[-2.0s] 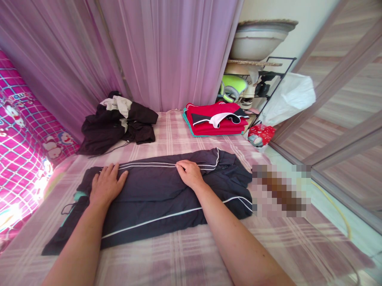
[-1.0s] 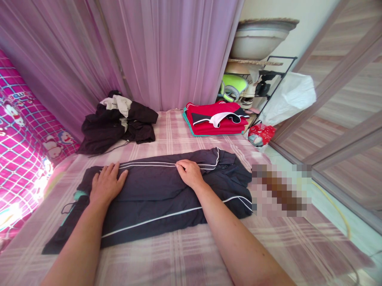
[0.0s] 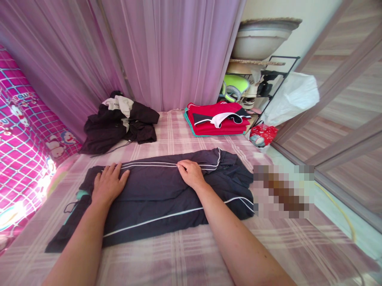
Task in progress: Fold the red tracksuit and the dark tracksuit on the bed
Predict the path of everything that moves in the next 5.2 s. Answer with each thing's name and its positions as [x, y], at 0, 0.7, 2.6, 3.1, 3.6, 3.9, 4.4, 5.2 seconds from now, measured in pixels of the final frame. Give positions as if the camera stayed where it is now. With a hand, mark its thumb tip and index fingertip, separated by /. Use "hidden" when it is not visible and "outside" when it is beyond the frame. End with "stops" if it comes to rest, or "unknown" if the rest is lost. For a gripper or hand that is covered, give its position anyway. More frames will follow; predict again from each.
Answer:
dark navy tracksuit jacket with white piping: [159, 195] [162, 196] [175, 194] [195, 192] [201, 187] [199, 187] [201, 188] [195, 186]
left hand: [126, 171]/[120, 163] [126, 171]/[119, 162] [99, 174]/[91, 174] [165, 169]/[163, 162] [193, 166]/[187, 167] [165, 161]/[166, 157] [175, 184]/[171, 171] [155, 162]/[149, 157]
right hand: [178, 165]/[174, 168] [179, 165]/[174, 167] [200, 151]/[195, 150] [202, 150]/[196, 149] [203, 152]/[197, 152] [196, 152]/[190, 149] [175, 166]/[173, 158] [228, 170]/[232, 164]

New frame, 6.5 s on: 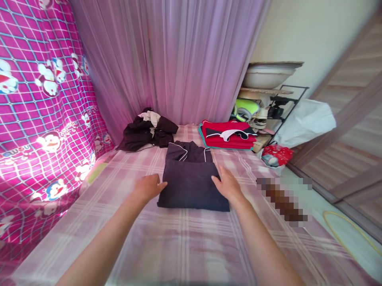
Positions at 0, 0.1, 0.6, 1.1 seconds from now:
left hand: [170, 183]/[163, 184] [175, 171]/[173, 168] [186, 174]/[184, 165] [175, 179]/[173, 169]

